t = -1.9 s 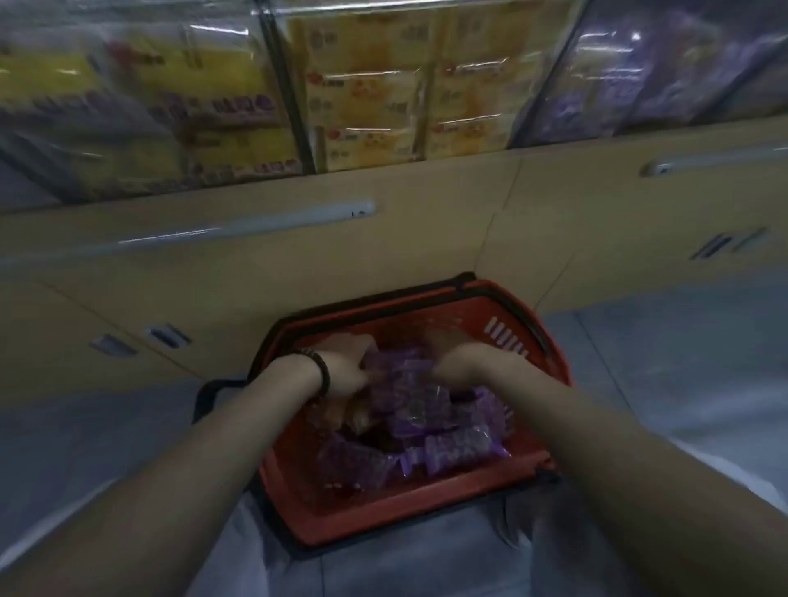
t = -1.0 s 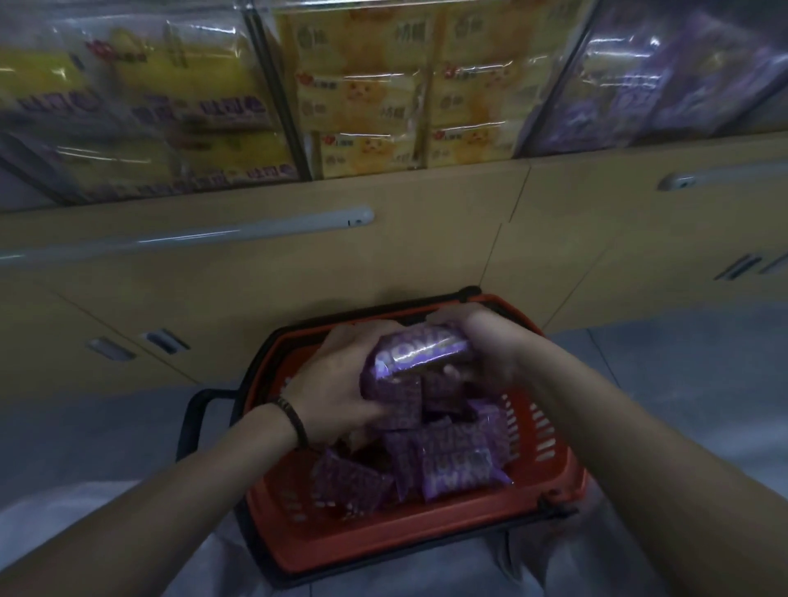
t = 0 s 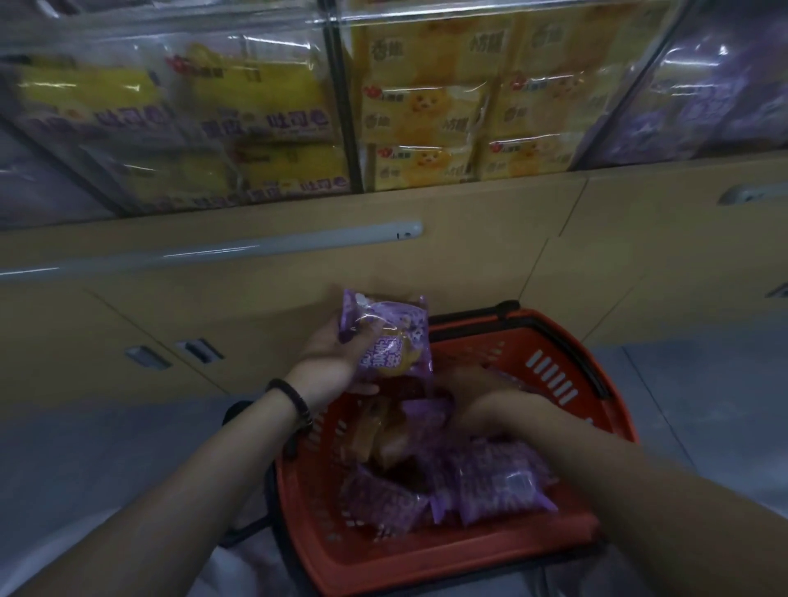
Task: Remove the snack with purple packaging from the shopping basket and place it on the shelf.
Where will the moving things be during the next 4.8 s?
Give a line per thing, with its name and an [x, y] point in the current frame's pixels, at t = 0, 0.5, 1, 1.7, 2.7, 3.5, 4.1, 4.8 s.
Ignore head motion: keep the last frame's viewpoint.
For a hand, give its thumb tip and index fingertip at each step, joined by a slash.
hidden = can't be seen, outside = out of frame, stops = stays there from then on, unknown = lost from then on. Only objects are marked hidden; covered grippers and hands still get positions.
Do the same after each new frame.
purple snack packet: [387, 336] [403, 353] [393, 307] [531, 249] outside outside outside outside
purple snack packet: [427, 418] [522, 325] [461, 309] [606, 322] outside outside outside outside
left hand: [384, 320]/[381, 320] [390, 323]/[394, 329] [411, 320]/[413, 317] [549, 348]/[529, 217] outside outside outside outside
right hand: [446, 437]/[430, 400] [540, 345]/[524, 303] [467, 336]/[476, 329] [549, 382]/[653, 190] outside outside outside outside

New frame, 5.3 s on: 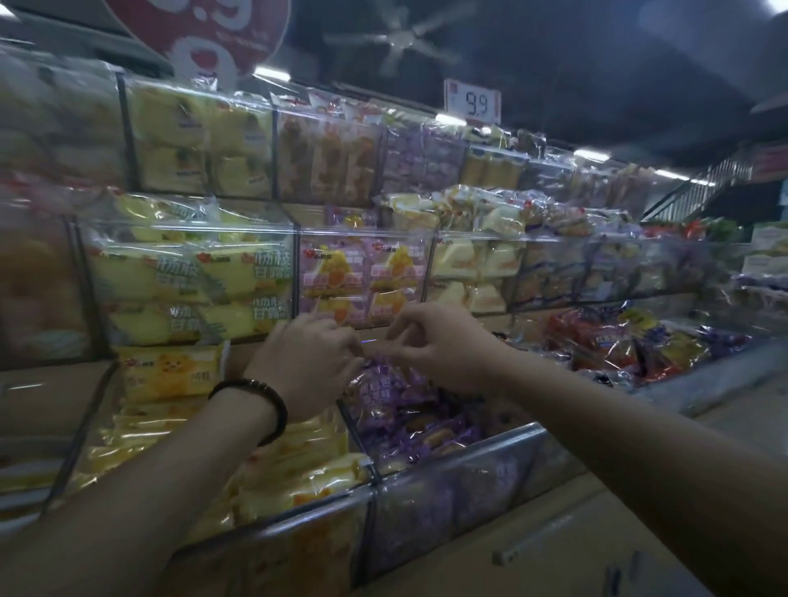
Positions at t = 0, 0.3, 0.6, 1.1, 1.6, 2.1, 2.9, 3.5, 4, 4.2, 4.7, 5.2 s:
left hand: [367, 355]/[358, 355] [381, 454]/[376, 451] outside outside outside outside outside outside outside outside outside outside
right hand: [385, 349]/[391, 342] [403, 423]/[406, 425] outside outside outside outside outside outside outside outside outside outside

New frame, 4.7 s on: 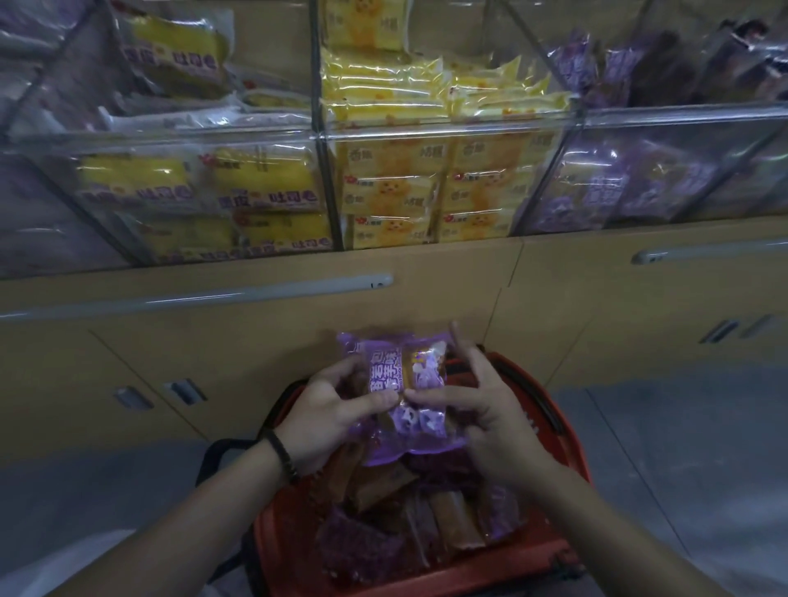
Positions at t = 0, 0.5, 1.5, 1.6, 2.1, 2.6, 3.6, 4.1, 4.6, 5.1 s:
purple snack packet: [373, 375] [413, 331] outside outside outside outside [595, 65] [595, 65] hidden hidden
purple snack packet: [421, 396] [434, 398] [669, 26] [639, 33] [602, 95] [645, 64] [645, 64] [645, 64] hidden hidden
left hand: [401, 395]/[390, 365] [445, 413]/[429, 347] outside outside outside outside outside [601, 183]/[613, 154] [385, 433]/[381, 422] [353, 460]/[350, 451]
right hand: [451, 409]/[410, 388] [427, 424]/[442, 309] [682, 17]/outside [653, 26]/outside [607, 87]/[609, 49] outside [619, 57]/[628, 14] [593, 164]/[597, 162] [461, 428]/[473, 432] [454, 466]/[464, 412]

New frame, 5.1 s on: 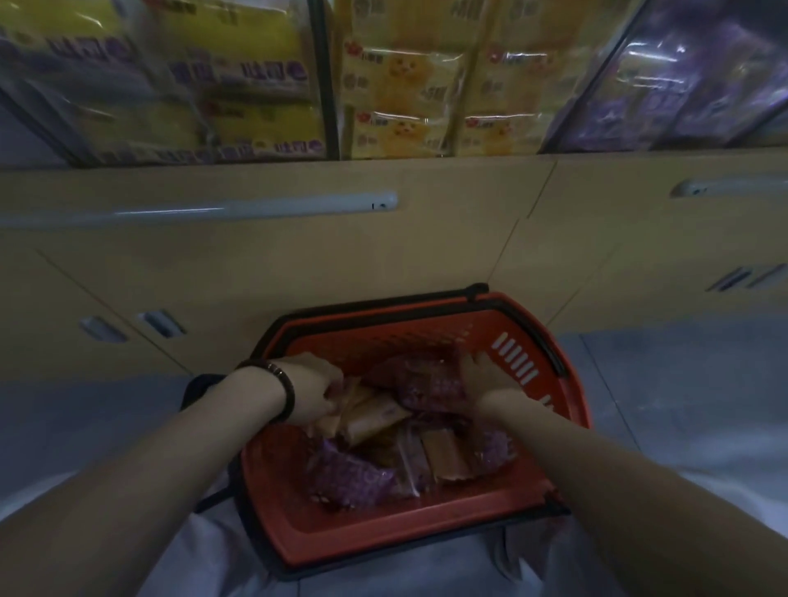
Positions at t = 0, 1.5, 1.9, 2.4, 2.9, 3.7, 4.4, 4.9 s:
purple snack packet: [431, 383] [367, 379] [360, 361] [374, 347] [575, 165] outside outside outside
purple snack packet: [490, 446] [481, 427] [456, 396] [464, 346] outside outside outside outside
left hand: [347, 398]/[344, 389] [362, 385]/[352, 362] [369, 372]/[347, 355] [394, 353]/[378, 324] [625, 136]/[633, 86] outside outside outside
right hand: [450, 405]/[462, 353] [470, 430]/[484, 424] [468, 405]/[465, 377] [472, 366]/[469, 308] outside outside outside outside

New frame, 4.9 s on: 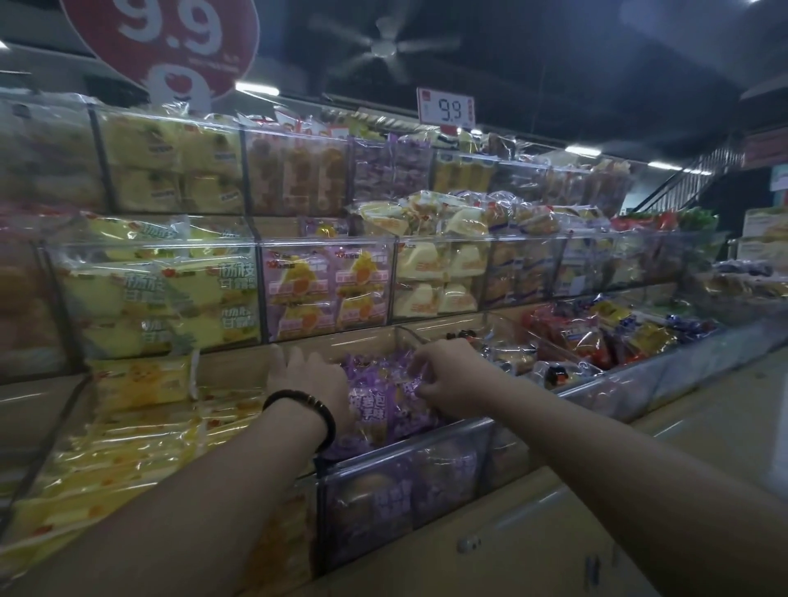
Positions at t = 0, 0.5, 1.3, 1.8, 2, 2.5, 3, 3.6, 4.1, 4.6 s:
purple snack packet: [367, 406] [331, 429] hidden hidden hidden hidden hidden hidden hidden hidden
purple snack packet: [412, 396] [390, 415] hidden hidden hidden hidden hidden hidden hidden hidden
purple snack packet: hidden hidden outside outside outside outside outside outside [298, 518] [388, 400]
purple snack packet: hidden hidden hidden hidden hidden outside outside outside [440, 492] [479, 301]
left hand: [357, 406]/[328, 387] outside/[312, 576] outside outside outside outside outside outside [288, 557]/[278, 500] [359, 409]/[360, 392]
right hand: [418, 386]/[412, 374] [339, 546]/[340, 544] outside outside outside outside outside outside [471, 509]/[454, 450] [489, 313]/[495, 284]

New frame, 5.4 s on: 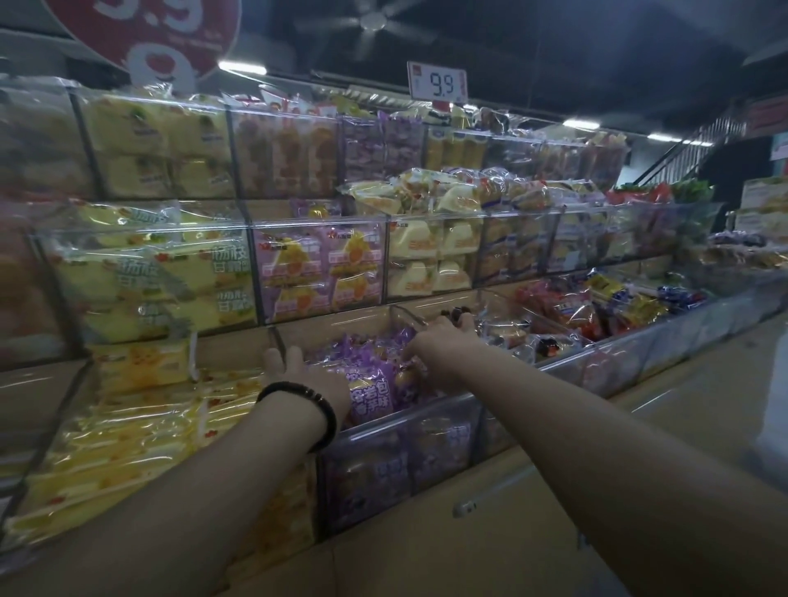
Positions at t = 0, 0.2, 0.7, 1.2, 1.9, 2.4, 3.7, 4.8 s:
purple snack packet: outside outside outside outside outside outside outside [217, 587]
left hand: [314, 412]/[325, 392] [320, 402]/[334, 371] outside outside outside outside outside [237, 577]/outside
right hand: [428, 376]/[400, 356] [422, 362]/[410, 340] outside outside outside outside outside outside/[298, 561]

